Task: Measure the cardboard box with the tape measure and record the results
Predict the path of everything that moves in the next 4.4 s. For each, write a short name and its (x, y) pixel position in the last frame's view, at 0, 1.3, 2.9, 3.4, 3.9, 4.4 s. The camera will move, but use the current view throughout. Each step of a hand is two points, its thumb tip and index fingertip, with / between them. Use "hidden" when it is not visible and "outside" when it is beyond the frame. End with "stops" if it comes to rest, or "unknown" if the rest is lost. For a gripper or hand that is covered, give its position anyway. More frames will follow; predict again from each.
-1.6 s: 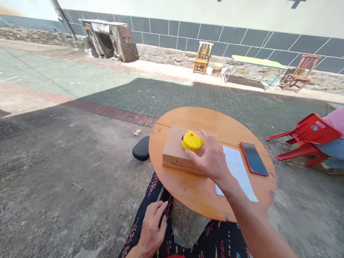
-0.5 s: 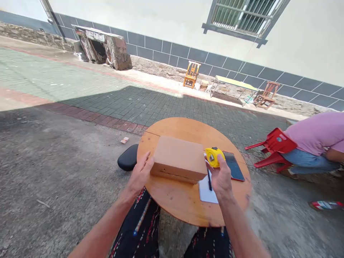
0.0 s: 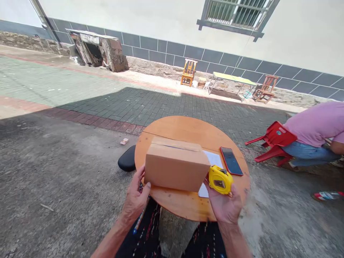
yellow tape measure: (220, 180) (209, 244) hidden (224, 155) (230, 162) (191, 228)
left hand: (149, 182)/(144, 167) (195, 231)/(191, 238) (151, 141)/(145, 147) (153, 141)/(146, 147) (153, 131)/(148, 137) (192, 141)/(187, 145)
right hand: (232, 180)/(221, 170) (226, 255)/(202, 225) unknown

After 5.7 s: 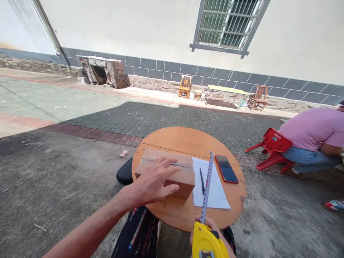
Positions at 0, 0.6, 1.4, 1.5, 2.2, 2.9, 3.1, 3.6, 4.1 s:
yellow tape measure: (209, 243) (202, 235) (174, 184) (173, 187) (171, 188) (181, 221) (174, 212) (174, 165) (169, 151)
brown cardboard box: (167, 173) (171, 153) (169, 158) (169, 158) (167, 158) (164, 159) stops
left hand: (176, 183)/(183, 171) (176, 141)/(179, 142) (155, 161)/(159, 157) (156, 161)/(159, 157) (155, 161)/(159, 157) (144, 174)/(146, 171) (156, 191)/(159, 187) (153, 197)/(159, 193) (157, 197)/(163, 193)
right hand: (205, 233)/(193, 219) (199, 227)/(188, 218) (171, 172)/(168, 179) (169, 172)/(166, 181) (167, 179)/(166, 183) (175, 246)/(176, 198) (170, 233)/(168, 196) (167, 179)/(169, 156) (171, 156)/(171, 142)

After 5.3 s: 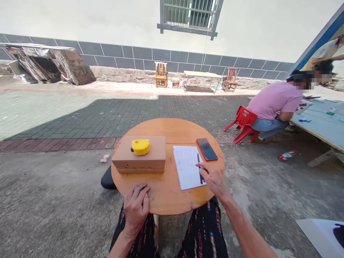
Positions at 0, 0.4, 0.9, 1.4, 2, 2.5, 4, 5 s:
black pen: (200, 169) (226, 221) (215, 245) (237, 231) (244, 217) (207, 173) (193, 174) (195, 172)
left hand: (145, 194)/(149, 188) (145, 194)/(149, 189) (144, 195)/(149, 189) (182, 199)/(188, 189) (191, 197)/(194, 186) (179, 186)/(184, 183) stops
right hand: (200, 168)/(194, 166) (221, 218)/(218, 215) (208, 237)/(204, 238) (224, 221)/(219, 225) (233, 207)/(224, 208) (195, 170)/(192, 172) (184, 172)/(182, 175) (185, 171)/(183, 175)

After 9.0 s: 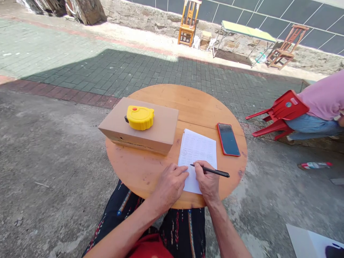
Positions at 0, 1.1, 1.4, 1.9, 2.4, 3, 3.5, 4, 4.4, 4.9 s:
black pen: (210, 170) (213, 171) (212, 170) (210, 170) (210, 170) (216, 169) (231, 192) (221, 180) (227, 182) (228, 182)
left hand: (184, 177)/(190, 177) (184, 177)/(190, 177) (184, 177)/(190, 178) (184, 177)/(191, 177) (184, 177)/(191, 178) (184, 178)/(190, 178) (183, 178)/(190, 178) (186, 183)/(191, 179) stops
right hand: (197, 164)/(193, 166) (199, 164)/(196, 166) (199, 163)/(195, 166) (197, 163)/(194, 166) (198, 164)/(194, 167) (203, 159)/(201, 157) (223, 177)/(219, 167) (216, 173)/(212, 163) (221, 172)/(217, 163) (222, 172)/(216, 164)

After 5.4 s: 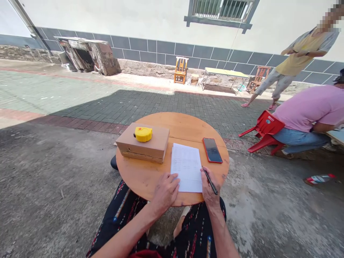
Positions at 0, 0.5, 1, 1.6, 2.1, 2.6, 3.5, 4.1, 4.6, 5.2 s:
yellow tape measure: (143, 134) (143, 134) (143, 134) (143, 134) (143, 134) (143, 134) (143, 134) (143, 134) (141, 134) (178, 154)
brown cardboard box: (144, 143) (144, 143) (144, 143) (144, 143) (144, 143) (144, 143) (144, 143) (144, 143) (142, 145) (141, 156)
black pen: (210, 181) (210, 181) (211, 182) (209, 182) (209, 183) (204, 172) stops
left hand: (177, 185)/(181, 184) (183, 186)/(187, 184) (182, 186)/(187, 183) (183, 187)/(187, 183) (183, 190)/(186, 182) (183, 190)/(186, 182) (182, 189)/(186, 182) (127, 151)/(126, 141) (126, 135)/(128, 131) (120, 167)/(114, 157)
right hand: (203, 172)/(201, 168) (203, 173)/(201, 168) (204, 173)/(202, 169) (203, 173)/(201, 169) (202, 175)/(200, 168) (206, 167)/(200, 162) (196, 199)/(190, 192) (187, 182)/(183, 176) (137, 141)/(145, 130) (175, 157)/(177, 152)

